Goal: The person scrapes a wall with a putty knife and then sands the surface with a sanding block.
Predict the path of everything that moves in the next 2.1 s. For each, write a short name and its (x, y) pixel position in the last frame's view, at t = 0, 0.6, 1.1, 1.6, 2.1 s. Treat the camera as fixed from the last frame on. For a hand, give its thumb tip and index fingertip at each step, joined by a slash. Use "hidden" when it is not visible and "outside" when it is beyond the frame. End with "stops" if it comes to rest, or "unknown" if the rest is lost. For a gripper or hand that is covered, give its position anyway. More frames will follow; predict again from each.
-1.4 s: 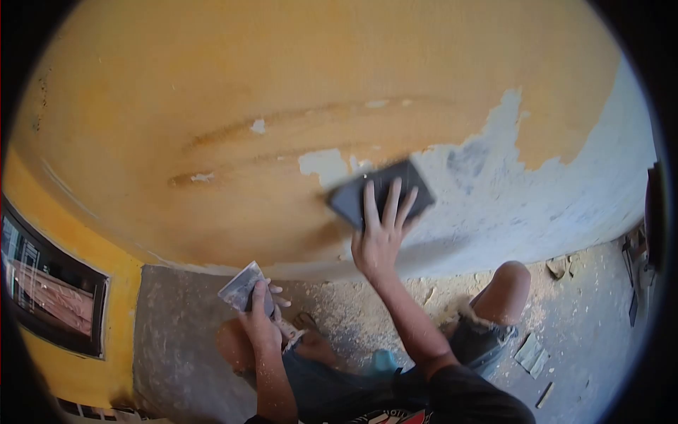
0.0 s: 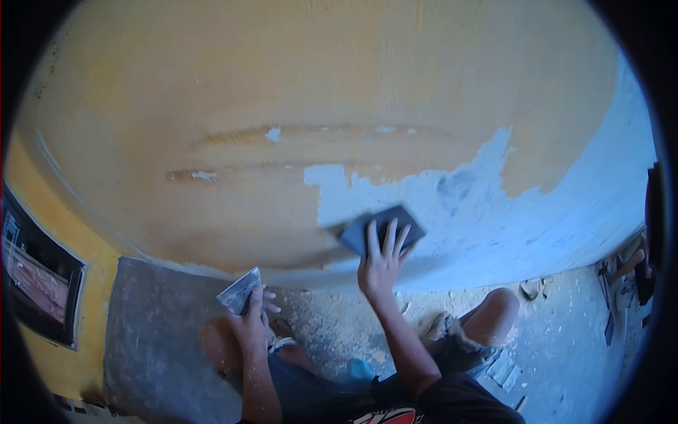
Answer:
dark sanding block: (381, 232) (409, 227) (398, 223) (381, 241) (358, 294)
metal putty knife: (243, 294) (248, 284) (245, 288) (239, 288) (227, 291)
left hand: (258, 288)/(258, 286) (265, 281)/(267, 281) (262, 284)/(264, 283) (255, 286)/(257, 284) (241, 286)/(245, 286)
right hand: (371, 247)/(369, 222) (396, 248)/(406, 217) (388, 246)/(393, 212) (371, 258)/(376, 233) (357, 307)/(351, 288)

